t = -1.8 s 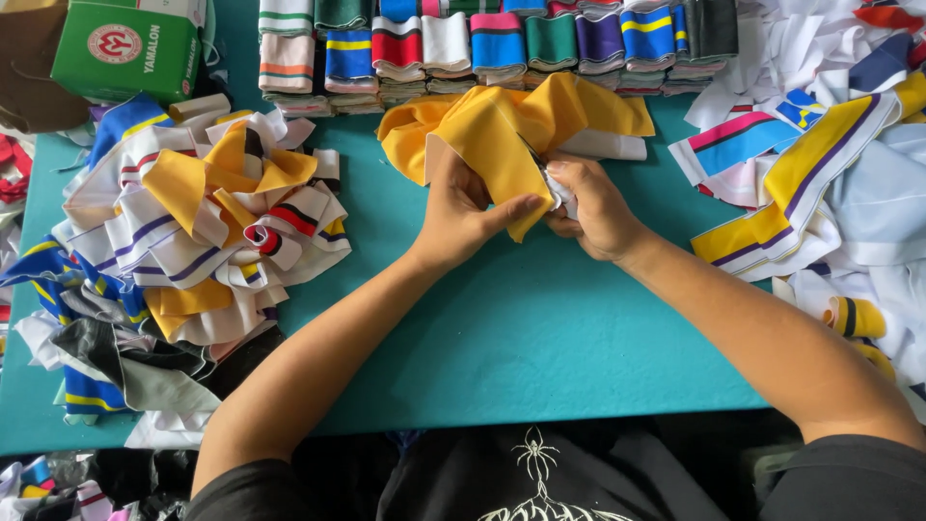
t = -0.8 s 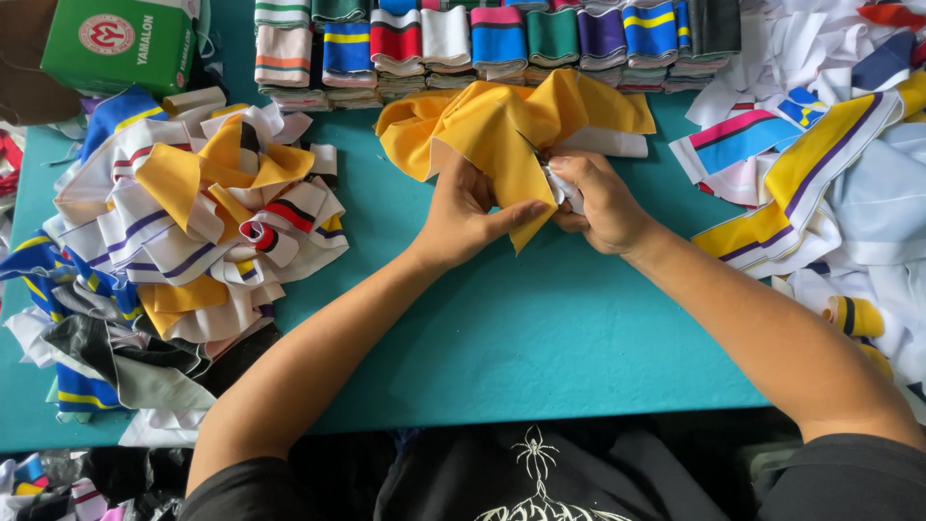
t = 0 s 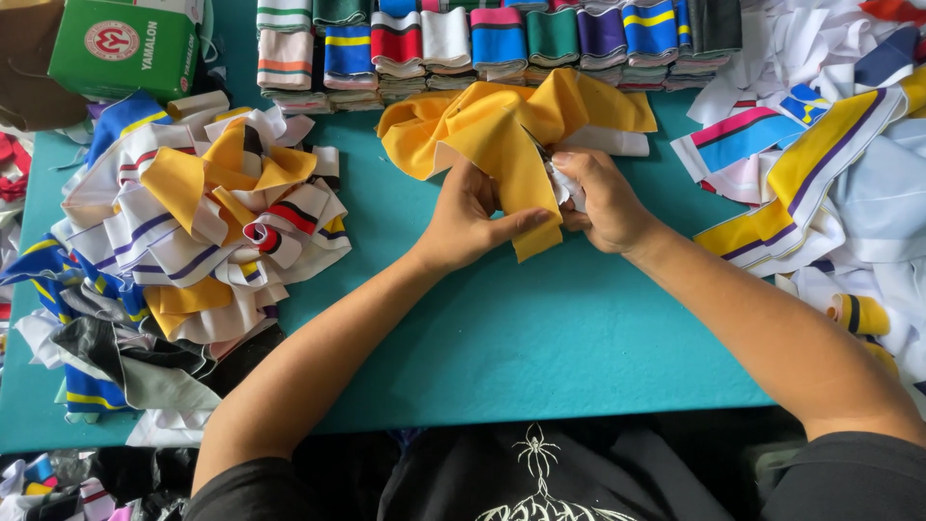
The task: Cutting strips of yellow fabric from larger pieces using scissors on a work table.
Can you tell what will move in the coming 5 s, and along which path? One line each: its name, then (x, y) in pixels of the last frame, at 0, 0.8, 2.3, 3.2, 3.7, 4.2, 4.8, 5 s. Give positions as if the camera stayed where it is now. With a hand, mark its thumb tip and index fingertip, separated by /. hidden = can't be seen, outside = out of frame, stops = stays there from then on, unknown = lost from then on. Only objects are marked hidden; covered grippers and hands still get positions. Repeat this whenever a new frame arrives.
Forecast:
large yellow fabric piece: (509, 133) (502, 131) (526, 86) (526, 133) (522, 131) stops
white-handled snip scissors: (560, 179) (582, 146) (795, 16) (555, 170) (546, 180) (535, 189) (536, 178) (540, 176)
left hand: (550, 214)/(526, 152) (521, 186)/(489, 127) (403, 90)/(300, 23) (480, 148)/(475, 86) (479, 153)/(461, 91) (485, 160)/(462, 92) (513, 177)/(488, 94) (517, 182)/(478, 85)
right hand: (549, 151)/(554, 191) (549, 161)/(563, 147) (759, 12)/(773, 6) (555, 148)/(538, 175) (561, 169)/(523, 197) (545, 186)/(520, 203) (543, 169)/(538, 208) (545, 163)/(530, 192)

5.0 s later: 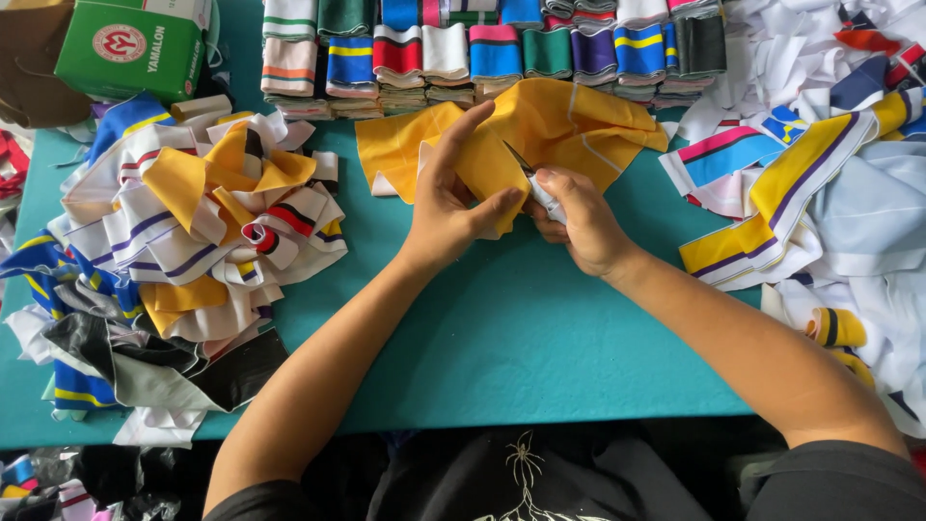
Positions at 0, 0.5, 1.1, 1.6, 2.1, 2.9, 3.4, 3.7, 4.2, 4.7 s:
large yellow fabric piece: (517, 137) (514, 138) (509, 141) (512, 139) (515, 140) (511, 140) (511, 143) (506, 154) (486, 147) (540, 148)
white-handled snip scissors: (535, 185) (537, 187) (537, 189) (538, 188) (541, 184) (543, 181) (550, 174) (592, 154) (606, 138) (740, 64)
left hand: (514, 190)/(478, 96) (512, 187)/(471, 91) (511, 185)/(479, 101) (522, 199)/(491, 109) (528, 214)/(491, 105) (534, 219)/(499, 105) (510, 191)/(467, 95) (392, 115)/(395, 85) (413, 114)/(402, 84) (491, 177)/(500, 137)
right hand: (541, 173)/(526, 201) (541, 175)/(525, 203) (539, 178)/(541, 210) (538, 178)/(543, 211) (541, 172)/(540, 210) (547, 171)/(547, 206) (555, 166)/(548, 196) (571, 171)/(600, 141) (594, 157)/(595, 131) (711, 63)/(721, 55)

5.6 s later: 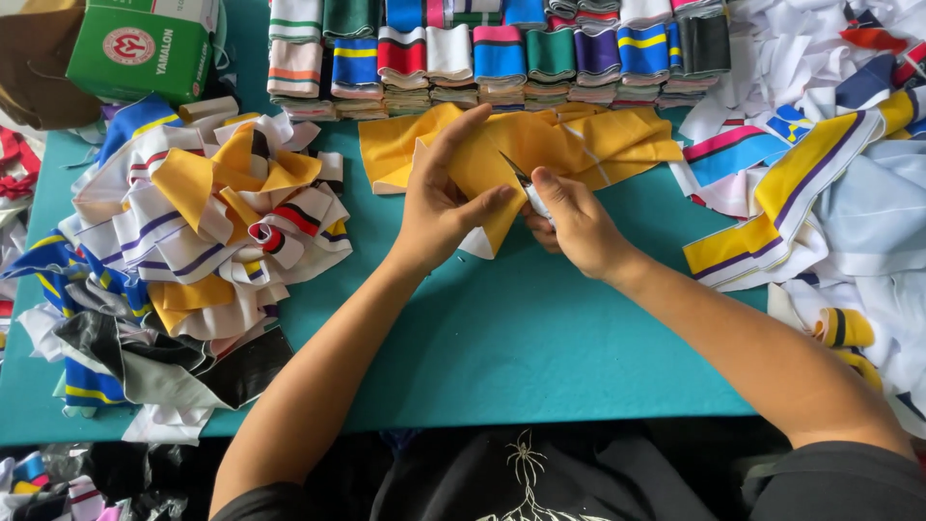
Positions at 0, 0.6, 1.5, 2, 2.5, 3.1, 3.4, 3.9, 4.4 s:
left hand: (503, 187)/(473, 103) (508, 189)/(474, 101) (513, 193)/(473, 96) (511, 189)/(478, 105) (514, 193)/(484, 106) (516, 206)/(482, 106) (529, 217)/(496, 110) stops
right hand: (544, 171)/(521, 215) (541, 171)/(521, 215) (538, 170)/(528, 217) (538, 173)/(543, 225) (541, 174)/(537, 222) (544, 170)/(543, 226) (544, 163)/(545, 223) (545, 167)/(550, 229) (544, 165)/(541, 223)

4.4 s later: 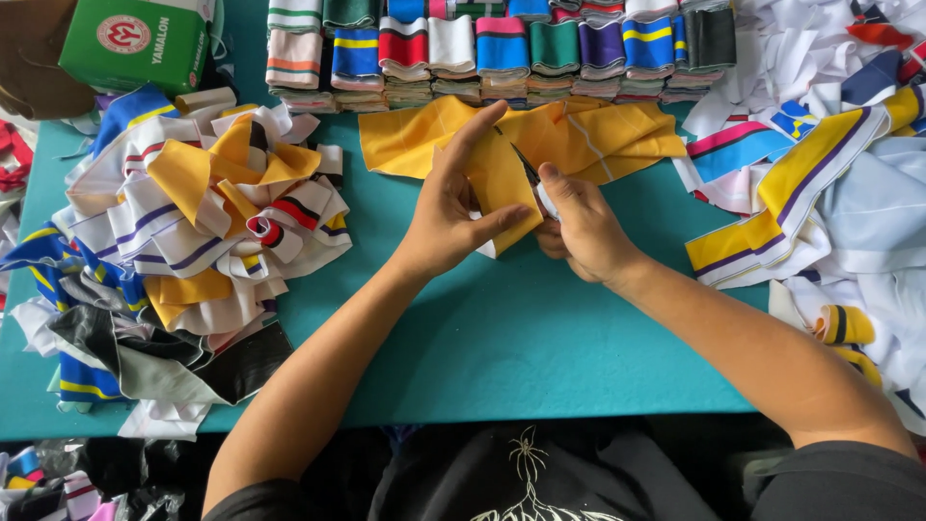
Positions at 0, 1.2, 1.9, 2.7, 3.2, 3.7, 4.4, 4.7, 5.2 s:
large yellow fabric piece: (524, 145) (502, 150) (558, 134) (544, 148) (555, 147) (554, 145) (560, 152) stops
white-handled snip scissors: (538, 185) (565, 163) (878, 32) (605, 130) (544, 174) (533, 190) (540, 184) stops
left hand: (528, 208)/(494, 100) (417, 118)/(440, 94) (454, 166)/(458, 93) (476, 151)/(503, 120) (518, 180)/(506, 125) (483, 143)/(465, 88) (526, 186)/(496, 93) (528, 187)/(492, 93) (529, 186)/(499, 99)
right hand: (547, 160)/(543, 219) (535, 184)/(571, 159) (834, 38)/(849, 26) (593, 151)/(605, 114) (547, 170)/(534, 170) (548, 183)/(526, 207) (546, 169)/(535, 208) (545, 170)/(543, 206) (548, 177)/(547, 207)

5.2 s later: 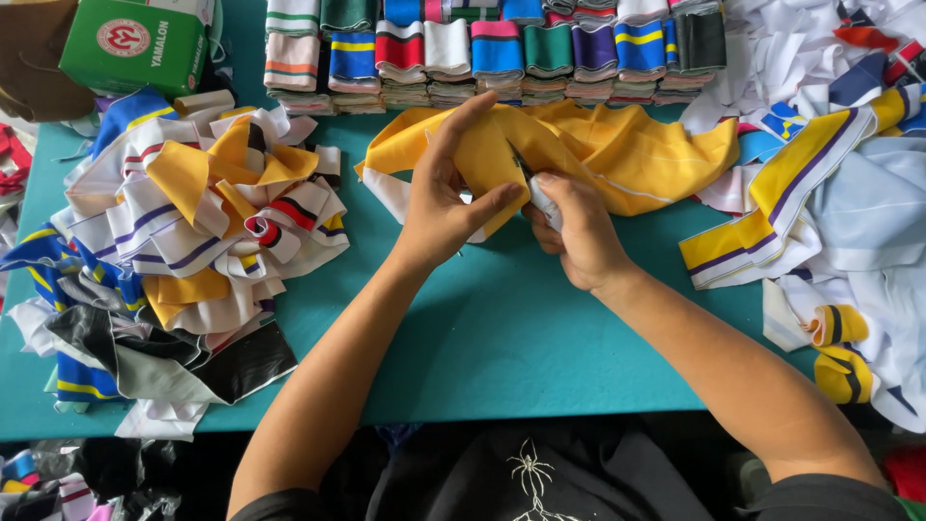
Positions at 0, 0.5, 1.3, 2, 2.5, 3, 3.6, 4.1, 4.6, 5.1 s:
large yellow fabric piece: (550, 152) (547, 151) (548, 152) (549, 151) (550, 151) (550, 152) (538, 148) (521, 114) (543, 149) (563, 136)
white-handled snip scissors: (535, 188) (536, 187) (539, 182) (540, 180) (545, 178) (548, 181) (566, 172) (740, 86) (625, 151) (698, 94)
left hand: (521, 184)/(491, 99) (520, 183)/(486, 93) (526, 188)/(492, 96) (529, 195)/(500, 102) (540, 209)/(514, 107) (540, 211)/(514, 108) (472, 141)/(457, 88) (397, 107)/(379, 51) (466, 177)/(476, 106) (478, 159)/(486, 118)
right hand: (540, 177)/(540, 207) (541, 179)/(541, 207) (545, 177)/(546, 204) (546, 177)/(549, 205) (553, 170)/(552, 197) (552, 173)/(561, 202) (536, 187)/(555, 192) (722, 72)/(720, 61) (612, 166)/(626, 145) (659, 98)/(688, 77)

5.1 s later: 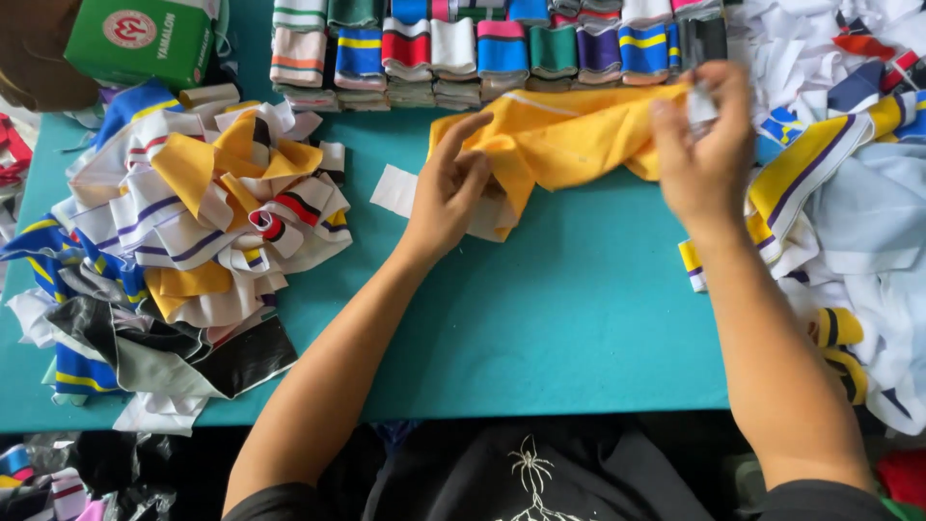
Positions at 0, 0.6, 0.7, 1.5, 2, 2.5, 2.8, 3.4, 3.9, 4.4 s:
white-handled snip scissors: (700, 98) (551, 179) (549, 180) (542, 188) (543, 188) (545, 183) stops
left hand: (483, 158)/(492, 118) (468, 169)/(500, 122) (464, 171)/(491, 127) (501, 162)/(484, 97) (507, 166)/(487, 96) (518, 177)/(470, 86) (525, 182)/(483, 92) stops
right hand: (662, 102)/(692, 82) (561, 169)/(543, 193) (556, 166)/(550, 208) (551, 170)/(528, 206) (554, 165)/(533, 211) (555, 173)/(540, 203) (556, 175)/(540, 203) (556, 171)/(544, 206) stops

